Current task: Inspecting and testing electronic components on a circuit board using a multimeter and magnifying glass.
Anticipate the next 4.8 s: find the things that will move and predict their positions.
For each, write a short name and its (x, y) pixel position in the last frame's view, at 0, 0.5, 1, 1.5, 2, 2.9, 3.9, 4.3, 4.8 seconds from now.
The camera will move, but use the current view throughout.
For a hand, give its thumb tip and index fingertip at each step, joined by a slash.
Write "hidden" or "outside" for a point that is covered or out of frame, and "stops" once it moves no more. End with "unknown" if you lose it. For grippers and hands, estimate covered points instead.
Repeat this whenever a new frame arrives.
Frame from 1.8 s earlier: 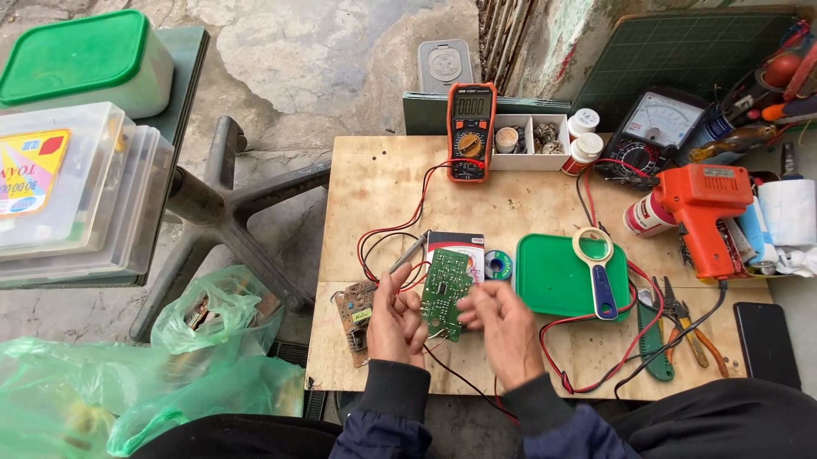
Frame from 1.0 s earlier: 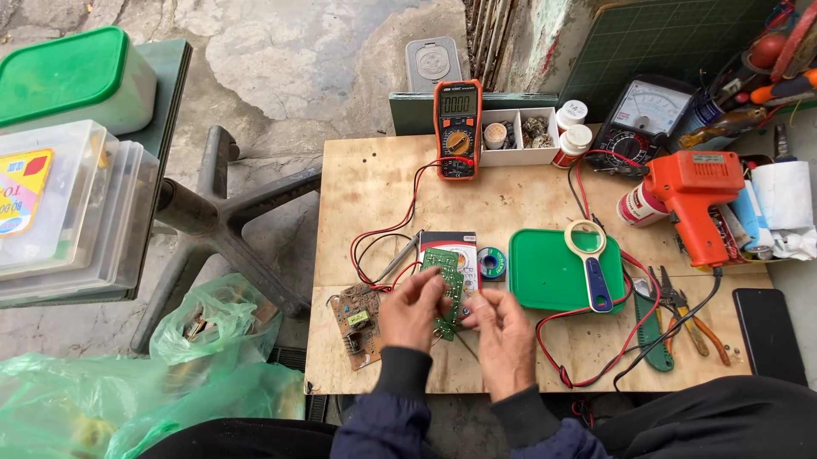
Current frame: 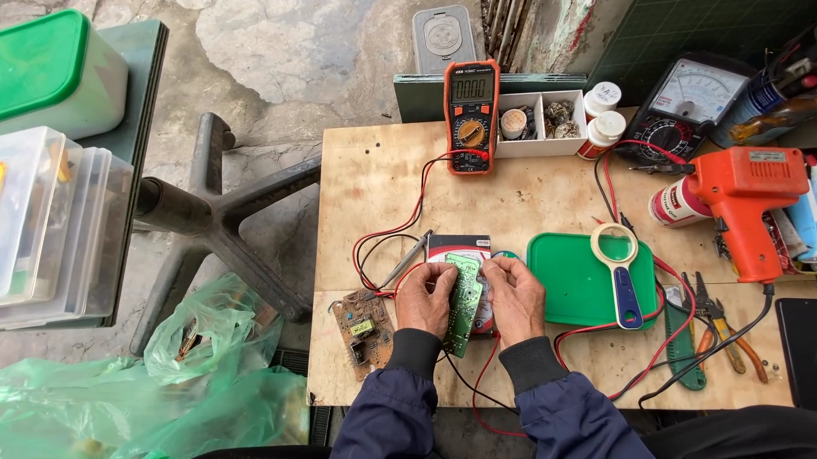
green circuit board with orange component side: (462, 303) (462, 305) (463, 318) (467, 324) (467, 326) (467, 330) (461, 331) stops
thin red test lead: (481, 376) (481, 376) (480, 396) (486, 403) (482, 404) (477, 427) stops
thin black test lead: (460, 375) (460, 375) (457, 396) (458, 406) (455, 405) (449, 403) stops
left hand: (456, 270)/(454, 269) (457, 272)/(455, 272) (463, 291)/(454, 290) (462, 294)/(455, 295) (462, 294)/(452, 295) (466, 300)/(450, 287) (454, 303)/(440, 291) stops
right hand: (487, 266)/(486, 263) (477, 264)/(475, 261) (477, 275)/(473, 273) (478, 280)/(475, 277) (476, 282)/(473, 280) (473, 289)/(470, 285) (472, 300)/(472, 300) stops

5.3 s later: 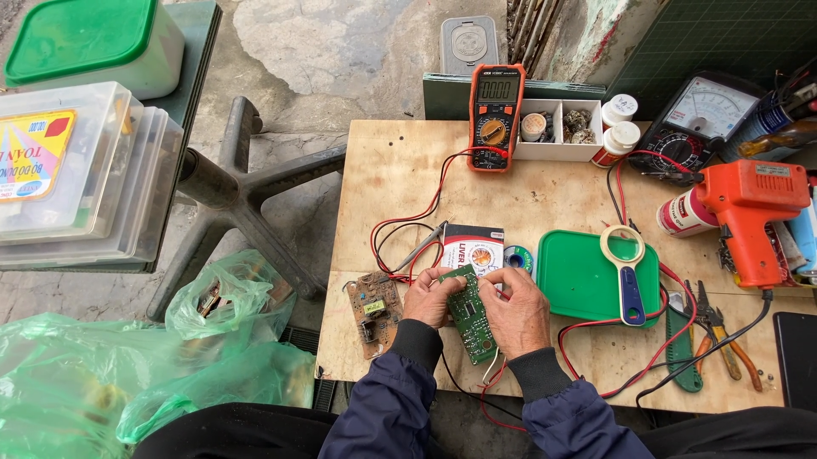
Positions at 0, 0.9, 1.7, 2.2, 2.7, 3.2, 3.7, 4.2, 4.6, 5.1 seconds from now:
red multimeter probe: hidden hidden (648, 212) hidden hidden hidden hidden (660, 270) outside outside
thin red test lead: (489, 384) (492, 383) (506, 376) stops
thin black test lead: (454, 379) (452, 377) (457, 364) (470, 366) (490, 385) (509, 360) (527, 336) (546, 313) stops
left hand: (466, 287)/(452, 274) (462, 282)/(452, 274) (465, 277)/(452, 269) (463, 267)/(455, 258) (451, 272)/(443, 246) (531, 384)/(547, 377) (661, 325)/(679, 357) (659, 302)/(672, 307) (731, 307)/(790, 375) (676, 446)/outside
right hand: (484, 285)/(485, 285) (484, 283)/(485, 287) (498, 274)/(499, 283) (530, 299)/(540, 271) (629, 351)/(616, 350) (589, 367)/(589, 368) (644, 397)/(636, 386) (693, 339)/(660, 324) outside outside

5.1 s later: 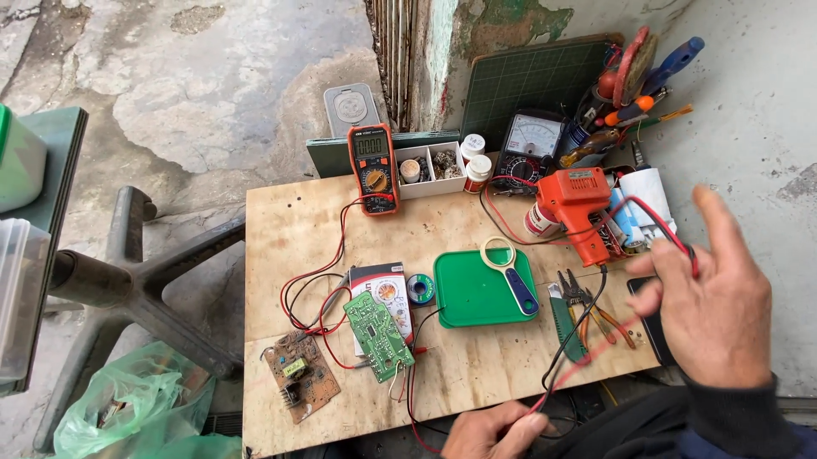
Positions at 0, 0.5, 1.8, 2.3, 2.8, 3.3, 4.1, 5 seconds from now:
green circuit board with orange component side: (379, 335) (379, 335) (379, 335) (382, 328) (383, 347) (385, 360) stops
red multimeter probe: (664, 229) (389, 443) (466, 349) (458, 345) (450, 353) (437, 367) stops
black multimeter probe: hidden hidden (454, 359) (445, 346) (431, 342) (417, 348) stops
left hand: (542, 414)/(551, 429) (492, 384)/(494, 377) (515, 453)/(527, 441) (395, 326)/(363, 318) (379, 329)/(376, 318) (382, 339)/(377, 323) (380, 344)/(379, 330) (381, 345)/(381, 330)
right hand: (661, 243)/(695, 188) (638, 428)/(630, 428) (439, 352)/(435, 352) (426, 330)/(419, 330) (410, 349)/(408, 331) (402, 368)/(398, 345) stops

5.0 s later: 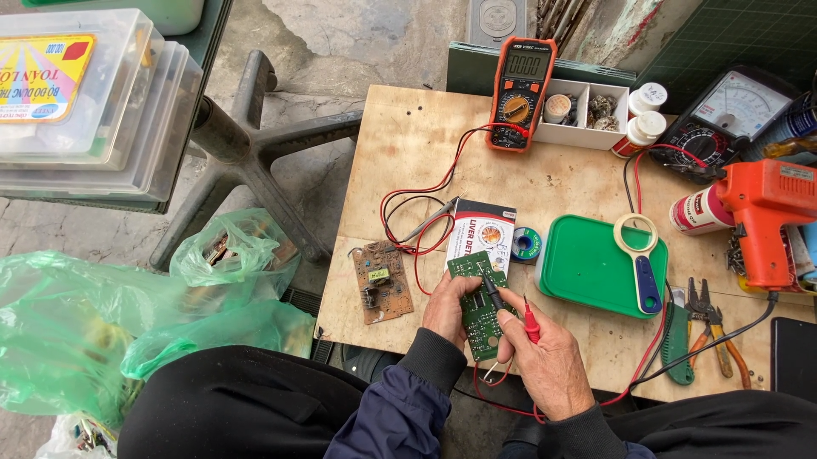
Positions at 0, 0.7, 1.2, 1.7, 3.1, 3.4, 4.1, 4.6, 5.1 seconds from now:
red multimeter probe: (531, 326) (530, 326) (571, 339) hidden hidden hidden hidden hidden hidden
black multimeter probe: (495, 296) (495, 298) (497, 318) (501, 326) (505, 328) (504, 336) hidden hidden hidden
left hand: (476, 283)/(478, 269) (484, 273)/(481, 262) (473, 270)/(472, 260) (485, 277)/(485, 265) (490, 279)/(491, 268) stops
right hand: (502, 315)/(495, 290) (503, 316)/(494, 290) (542, 317)/(538, 301) (521, 284)/(509, 284) (506, 289)/(497, 278) stops

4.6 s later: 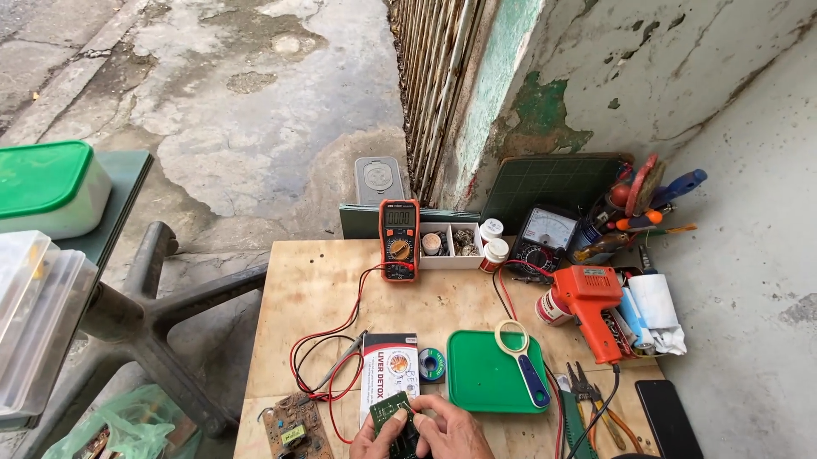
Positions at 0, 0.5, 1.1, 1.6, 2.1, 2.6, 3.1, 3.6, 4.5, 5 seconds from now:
green circuit board with orange component side: (397, 427) (399, 431) (399, 433) (403, 439) (389, 434) (391, 433) (402, 438) stops
red multimeter probe: hidden hidden hidden hidden outside outside (418, 418) (418, 421) (416, 437) (415, 437)
black multimeter probe: hidden hidden hidden hidden outside (415, 424) (423, 390) (421, 389) (410, 391) (431, 428)
left hand: (405, 412)/(402, 399) (403, 411)/(402, 397) (404, 411)/(405, 399) (403, 411)/(403, 401) (383, 402)/(384, 392) (378, 398)/(384, 385) (391, 405)/(397, 388) (401, 411)/(397, 395) (396, 409)/(393, 399) (393, 406)/(391, 395)
right hand: (415, 418)/(408, 410) (417, 417)/(407, 410) (417, 417)/(408, 410) (423, 418)/(413, 407) outside (418, 452)/(409, 454) (408, 419)/(410, 409) (408, 424)/(410, 416) (401, 434)/(404, 418) (439, 445)/(426, 405)

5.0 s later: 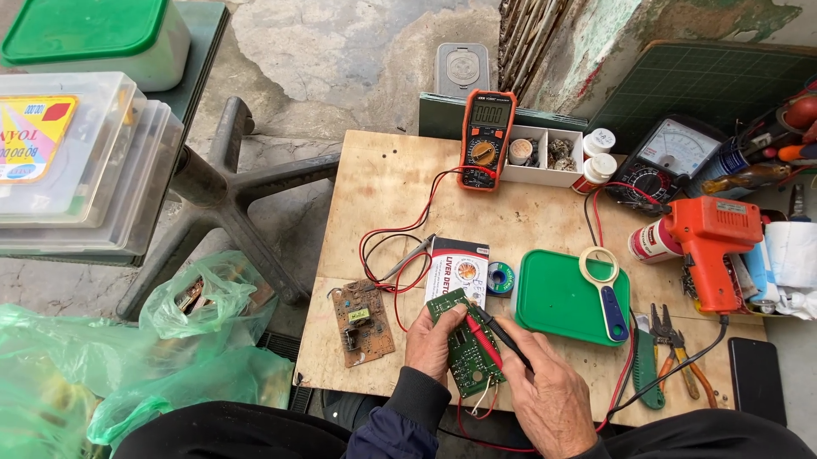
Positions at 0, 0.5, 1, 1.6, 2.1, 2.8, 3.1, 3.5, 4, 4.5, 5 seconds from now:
green circuit board with orange component side: (465, 342) (469, 344) (469, 346) (468, 346) (468, 343) (466, 343) (489, 352) (491, 332) (505, 288) stops
red multimeter probe: (484, 342) (488, 347) (487, 343) (486, 344) (487, 340) (632, 308) (660, 280) (632, 340) stops
black multimeter probe: (503, 337) (502, 334) (495, 332) (492, 331) (500, 336) (656, 316) (673, 280) (659, 293) (636, 314) stops
left hand: (462, 309)/(459, 299) (466, 311)/(463, 299) (468, 311)/(465, 299) (468, 310)/(466, 299) (468, 309)/(465, 297) (457, 293)/(459, 298) (482, 311)/(481, 299) (502, 328)/(505, 310) (504, 339)/(485, 285) (487, 334)/(467, 303) (489, 337)/(472, 308)
right hand: (509, 353)/(500, 315) (506, 348)/(502, 318) (506, 348)/(499, 317) (505, 348)/(500, 317) (493, 357)/(501, 321) (637, 327)/(648, 308) (674, 296)/(682, 297) (606, 285)/(606, 285) (536, 287)/(530, 261) (528, 290)/(533, 259) (526, 296)/(532, 266)

